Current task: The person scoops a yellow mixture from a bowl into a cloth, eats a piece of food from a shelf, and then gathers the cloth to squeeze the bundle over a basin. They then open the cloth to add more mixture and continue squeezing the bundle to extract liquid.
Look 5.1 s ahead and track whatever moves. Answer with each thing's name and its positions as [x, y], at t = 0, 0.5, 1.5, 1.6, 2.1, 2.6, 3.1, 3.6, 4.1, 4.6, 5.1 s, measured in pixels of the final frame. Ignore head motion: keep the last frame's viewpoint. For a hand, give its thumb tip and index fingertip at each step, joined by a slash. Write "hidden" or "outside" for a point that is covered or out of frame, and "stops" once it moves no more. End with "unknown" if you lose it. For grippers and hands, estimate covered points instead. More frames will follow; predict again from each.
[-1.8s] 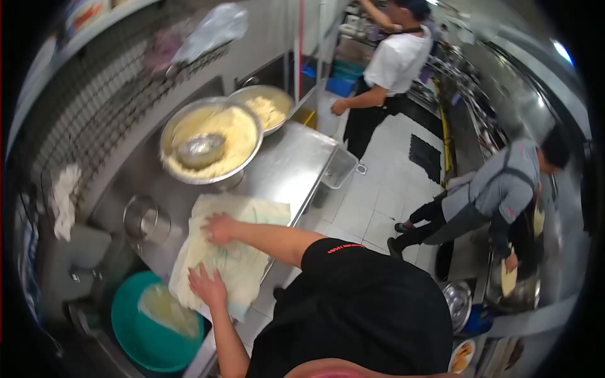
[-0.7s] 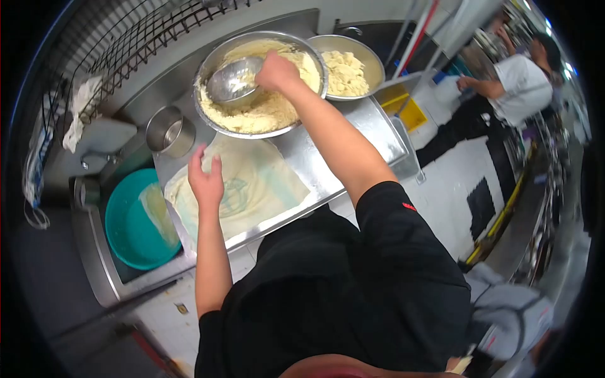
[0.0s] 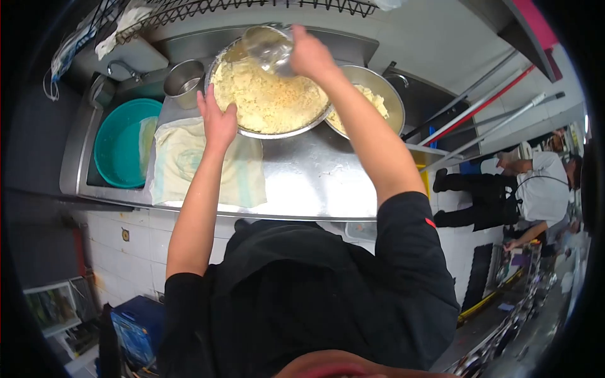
small steel scooping bowl: [268, 49] [285, 75] [264, 77] [264, 77] [277, 74] [293, 60] [231, 84] [190, 125] [173, 146] [172, 136] [265, 83]
left hand: [230, 104]/[210, 85] [223, 101]/[209, 86] [243, 90]/[213, 81] [249, 90]/[217, 79] [281, 75]/[256, 58] [296, 61]/[278, 35] [213, 84]/[204, 54] [171, 123]/[176, 111] [182, 154]/[185, 142] [181, 154]/[180, 139] [158, 147]/[159, 145]
right hand: [295, 54]/[297, 32] [302, 92]/[297, 62] [277, 92]/[280, 74] [277, 94]/[279, 75] [285, 85]/[289, 69] [303, 78]/[315, 67] [225, 111]/[256, 87] [193, 143]/[195, 119] [179, 163]/[167, 146] [183, 155]/[171, 133] [267, 88]/[285, 89]

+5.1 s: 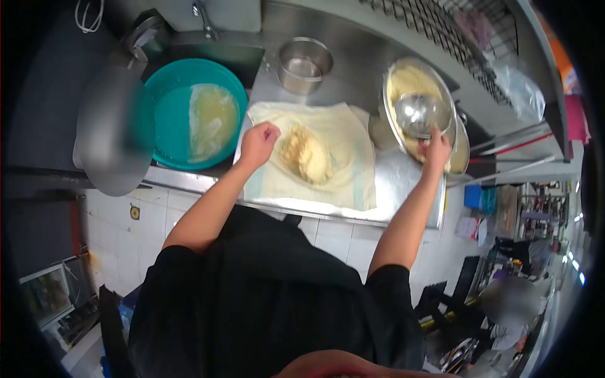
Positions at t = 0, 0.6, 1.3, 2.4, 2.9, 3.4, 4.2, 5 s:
left hand: [277, 133]/[275, 131] [227, 19]/[227, 23] [202, 29]/[217, 26] [187, 131]/[187, 133] [163, 126]/[165, 114] [157, 113]/[155, 100] [156, 93]/[157, 93] [156, 41]/[159, 39]
right hand: [434, 128]/[437, 129] [240, 83]/[244, 77] [199, 30]/[210, 29] [191, 132]/[196, 131] [198, 138]/[201, 120] [201, 117]/[200, 97] unknown

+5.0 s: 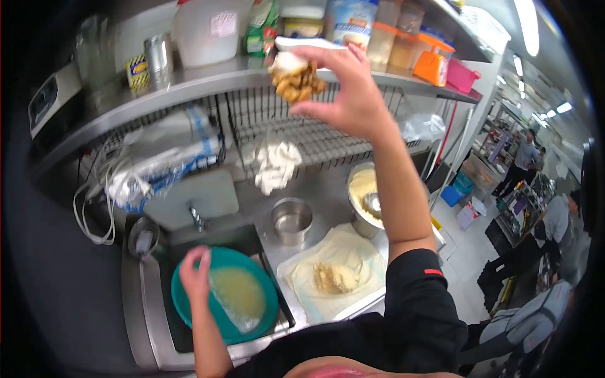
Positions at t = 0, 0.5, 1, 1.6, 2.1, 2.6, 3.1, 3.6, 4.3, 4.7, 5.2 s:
large piece of fried food: [296, 78] [275, 228] [339, 272] [310, 29] hidden hidden hidden hidden hidden hidden hidden
small morsel of fried food: hidden hidden hidden [423, 276] [406, 346] [402, 340] [458, 350] hidden hidden hidden hidden
left hand: [206, 255]/[205, 253] [276, 239]/[268, 226] [341, 278]/[333, 267] [307, 34]/[295, 32] [304, 27]/[289, 19] [434, 309]/[443, 307] [456, 321]/[470, 325] [506, 367]/[518, 366] [316, 344]/[323, 331] [229, 305]/[232, 294] [214, 232]/[212, 225]
right hand: [295, 110]/[299, 53] [289, 244]/[284, 214] [352, 274]/[349, 263] [419, 279]/[417, 272] [408, 347]/[404, 342] [404, 342]/[399, 334] [454, 352]/[456, 338] outside/[506, 372] outside/[392, 374] [316, 336]/[321, 335] [228, 295]/[234, 289]

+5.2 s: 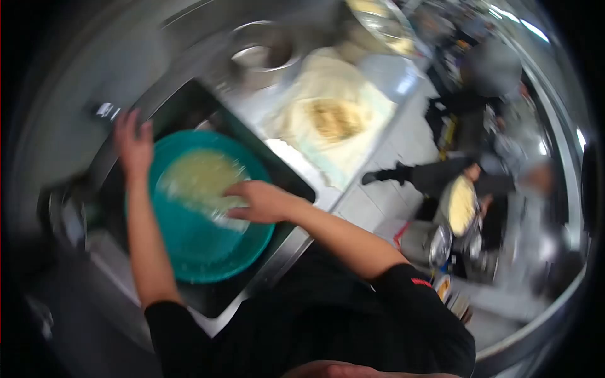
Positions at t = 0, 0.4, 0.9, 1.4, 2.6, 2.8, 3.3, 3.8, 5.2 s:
cream straining cloth with green stripes: [331, 118] [331, 118] [331, 118] [331, 118] [319, 116] [321, 119] [327, 107] [331, 105] [322, 107]
left hand: [146, 124]/[137, 114] [154, 138]/[149, 132] [120, 114]/[129, 119] [186, 209]/[179, 201] [345, 194]/[344, 175] [337, 182]/[337, 174] [363, 143]/[357, 138] [377, 99]/[373, 101] [380, 135]/[383, 131]
right hand: [230, 214]/[227, 196] [130, 122]/[126, 124] [181, 173]/[182, 169] [286, 238]/[283, 219] [374, 154]/[372, 145] [391, 131]/[395, 122] [386, 103]/[383, 95] [391, 113]/[386, 99] [381, 100]/[376, 94]

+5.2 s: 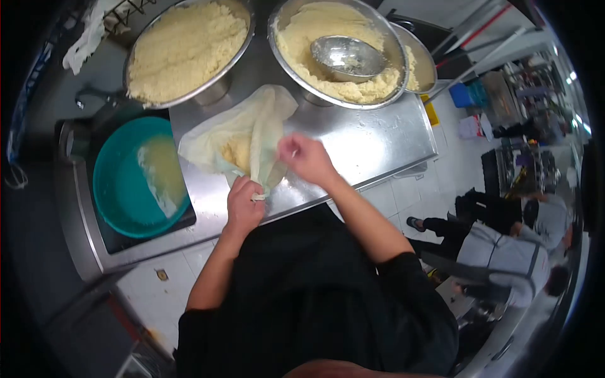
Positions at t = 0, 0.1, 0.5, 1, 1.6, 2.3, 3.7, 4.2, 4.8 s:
cream straining cloth with green stripes: [241, 142] [246, 140] [234, 155] [241, 150] [230, 146] [217, 141] [263, 134] [246, 158] [234, 158]
left hand: [258, 196]/[259, 192] [258, 197]/[259, 194] [255, 195]/[257, 188] [260, 201]/[265, 197] [248, 195]/[251, 194] [239, 185]/[243, 180] [253, 174]/[236, 146] [249, 156]/[230, 139] [236, 150]/[228, 138]
right hand: [276, 155]/[281, 145] [276, 123]/[286, 105] [256, 140]/[249, 135] [274, 115]/[272, 103] [247, 122]/[251, 123] [258, 179]/[245, 145] [232, 167]/[227, 151] [268, 130]/[261, 120] [252, 150]/[249, 124]

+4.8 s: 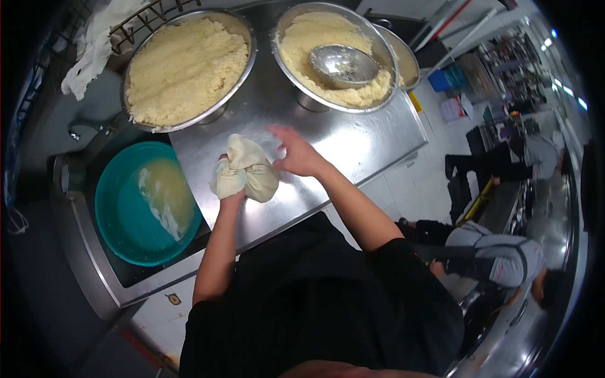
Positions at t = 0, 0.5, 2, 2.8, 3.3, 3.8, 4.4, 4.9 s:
cream straining cloth with green stripes: [246, 172] [237, 189] [200, 203] [189, 216] [140, 211] [126, 199] [121, 203] [121, 216]
left hand: [248, 164]/[238, 153] [235, 169]/[229, 154] [202, 215]/[199, 189] [191, 216]/[205, 193] [135, 185]/[154, 175] [128, 195]/[120, 183] [107, 179]/[116, 169] [114, 187]/[129, 178]
right hand: [268, 163]/[261, 138] [224, 197]/[221, 177] [192, 208]/[198, 193] [146, 226]/[152, 213] [160, 263]/[136, 237] [152, 182]/[146, 179] [125, 218]/[131, 186] [135, 256]/[110, 224]

